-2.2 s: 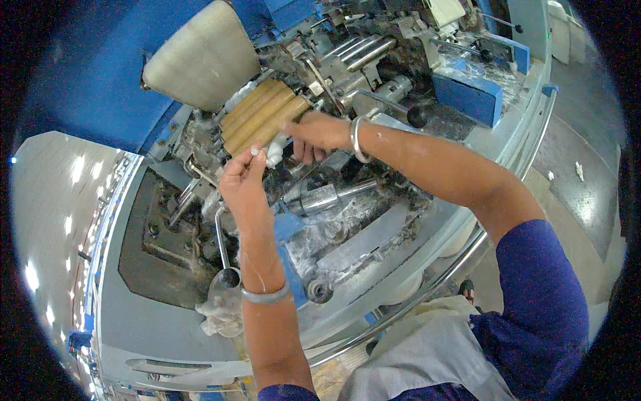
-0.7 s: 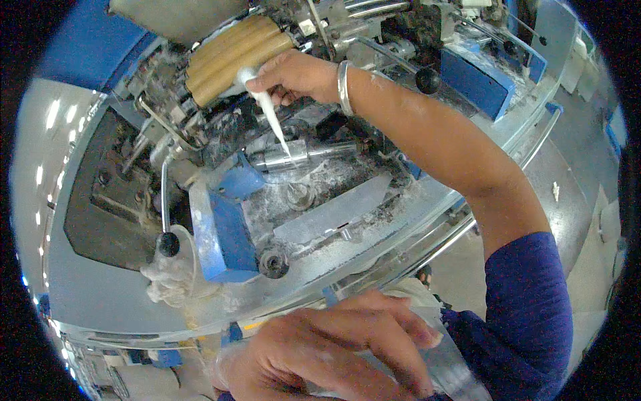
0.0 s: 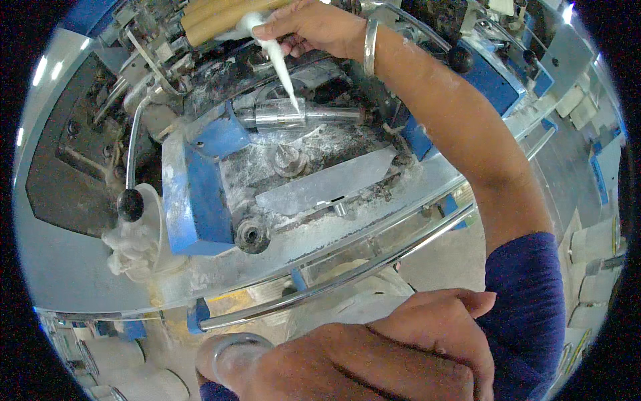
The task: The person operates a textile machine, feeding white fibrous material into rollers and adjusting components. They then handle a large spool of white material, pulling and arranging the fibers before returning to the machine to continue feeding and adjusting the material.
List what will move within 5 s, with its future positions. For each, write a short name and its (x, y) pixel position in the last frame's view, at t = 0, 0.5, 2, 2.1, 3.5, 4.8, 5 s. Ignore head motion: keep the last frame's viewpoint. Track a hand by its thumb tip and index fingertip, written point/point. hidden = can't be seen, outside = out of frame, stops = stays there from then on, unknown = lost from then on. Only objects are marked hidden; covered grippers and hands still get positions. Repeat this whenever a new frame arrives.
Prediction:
white fiber sliver: (277, 62) (277, 63) (277, 58) (277, 56) (291, 77) (280, 54) (279, 55)
flat silver metal guide plate: (327, 182) (327, 182) (332, 184) (333, 186) (275, 54) (271, 23) (265, 19)
left hand: outside outside (288, 215)/(273, 194) (288, 216)/(275, 196) (229, 42)/(214, 45) (214, 32)/(198, 40) (209, 34)/(192, 41)
right hand: (249, 36)/(259, 44) (251, 39)/(264, 51) (263, 54)/(268, 48) (263, 50)/(268, 42) (261, 16)/(277, 34) (287, 82)/(291, 94) (292, 106)/(301, 111)

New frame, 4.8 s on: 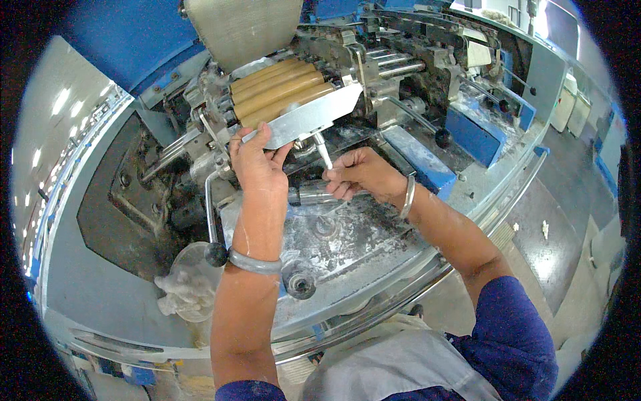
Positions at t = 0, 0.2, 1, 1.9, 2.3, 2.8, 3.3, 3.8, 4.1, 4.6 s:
white fiber sliver: (322, 150) (319, 148) (307, 120) (292, 120) (292, 120) (292, 120) (292, 120) (292, 120) hidden hidden
flat silver metal guide plate: (306, 117) (301, 113) (294, 106) (301, 127) stops
left hand: (265, 123)/(249, 127) (260, 125)/(244, 128) (252, 117)/(251, 121) (247, 135)/(263, 134) (256, 135)/(267, 135) (261, 135)/(272, 134) (260, 135)/(274, 134) (258, 135)/(271, 132) stops
right hand: (325, 168)/(328, 177) (328, 185)/(334, 188) (309, 124)/(308, 118) (313, 200)/(328, 180) (321, 172)/(338, 167) (338, 170)/(344, 158) (321, 162)/(315, 159) (311, 163)/(309, 152) (309, 165)/(305, 146) (313, 162)/(310, 151)

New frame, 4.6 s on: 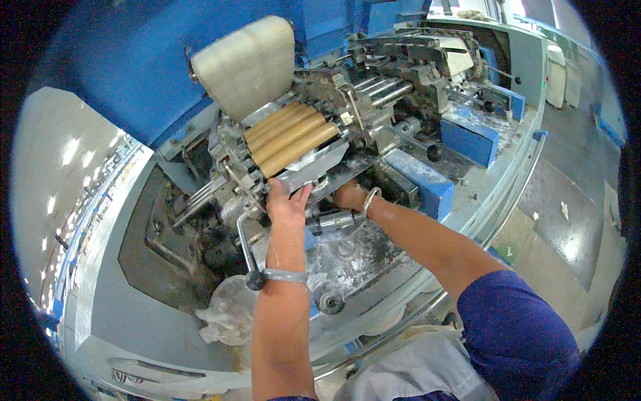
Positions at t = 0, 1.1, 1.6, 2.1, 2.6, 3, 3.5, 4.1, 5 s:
right hand: (328, 194)/(324, 184) (327, 174)/(330, 164) (323, 169)/(322, 159) (329, 174)/(327, 155) (342, 136)/(337, 123) (335, 124)/(336, 123) (357, 133)/(359, 131) (349, 171)/(350, 167) (333, 137)/(334, 134)

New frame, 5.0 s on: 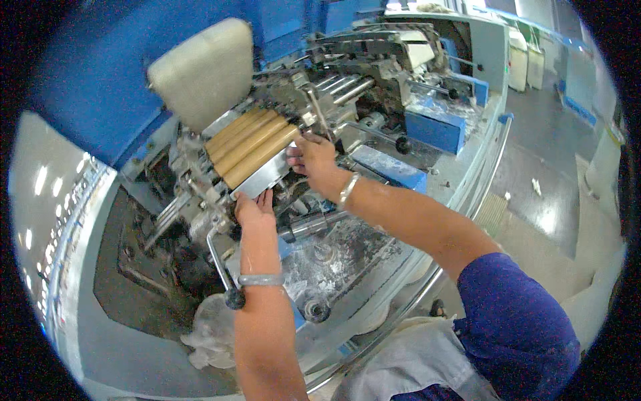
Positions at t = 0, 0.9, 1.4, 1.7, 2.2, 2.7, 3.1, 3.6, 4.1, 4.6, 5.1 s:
small round metal disc: (324, 253) (324, 253) (324, 253) (324, 253) (324, 253) (324, 253) (324, 253) (321, 248) (311, 230) (322, 253) (321, 263)
right hand: (297, 140)/(297, 136) (284, 194)/(294, 181) (296, 145)/(295, 134) (287, 174)/(300, 168) (334, 262)/(347, 261) (311, 171)/(314, 167) (349, 232)/(355, 223) (327, 265)/(319, 246) (323, 237)/(316, 220) (324, 259)/(318, 242) (332, 277)/(315, 262)

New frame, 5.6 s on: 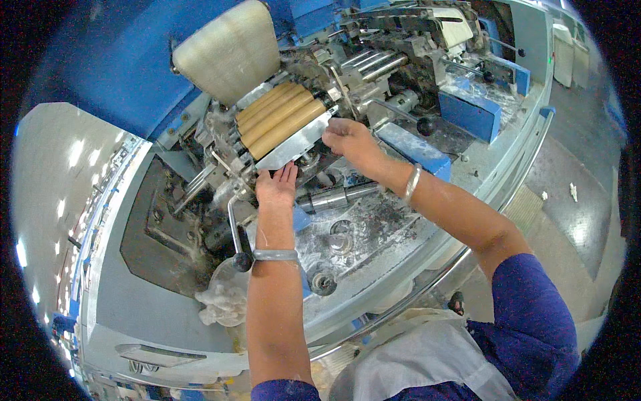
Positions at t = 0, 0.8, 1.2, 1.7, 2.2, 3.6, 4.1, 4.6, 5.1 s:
flat silver metal guide plate: (294, 145) (288, 148) (288, 147) (288, 144) (281, 146) (284, 147) (288, 146) (295, 142) (295, 142)
round metal ring fitting: (322, 283) (322, 283) (322, 283) (322, 283) (328, 285) (279, 175) stops
left hand: (258, 163)/(277, 161) (258, 175)/(274, 166) (258, 173)/(271, 165) (263, 163)/(273, 161) (342, 286)/(324, 264) (274, 181)/(263, 168) (278, 180)/(266, 171) (296, 164)/(284, 160) (370, 159)/(358, 162)
right hand: (322, 141)/(322, 134) (313, 125)/(310, 124) (312, 121)/(309, 123) (309, 122)/(308, 119) (303, 120)/(304, 120) (306, 120)/(306, 122) (315, 115)/(312, 119) (336, 122)/(331, 121) (404, 122)/(401, 116)

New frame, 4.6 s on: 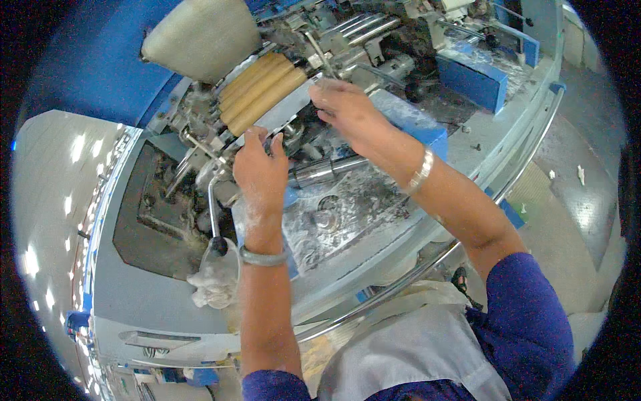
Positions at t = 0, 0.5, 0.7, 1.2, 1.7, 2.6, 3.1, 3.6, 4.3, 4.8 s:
metal lever with black knob: (390, 78) (381, 75) (379, 75) (379, 74) (380, 76) (360, 74) (352, 76) (346, 73) (349, 73) (351, 73)
left hand: (278, 139)/(265, 135) (360, 129)/(348, 132) (368, 142)/(356, 135) (342, 140)/(343, 135) (370, 149)/(357, 164) (378, 159)/(369, 145) (366, 149)/(362, 147) (377, 223)/(383, 212) (372, 150)/(368, 158) (340, 167)/(343, 157)
right hand: (317, 91)/(313, 91) (393, 87)/(388, 82) (397, 89)/(391, 85) (396, 87)/(392, 84) (392, 91)/(393, 89) (363, 91)/(357, 75) (357, 92)/(353, 78) stops

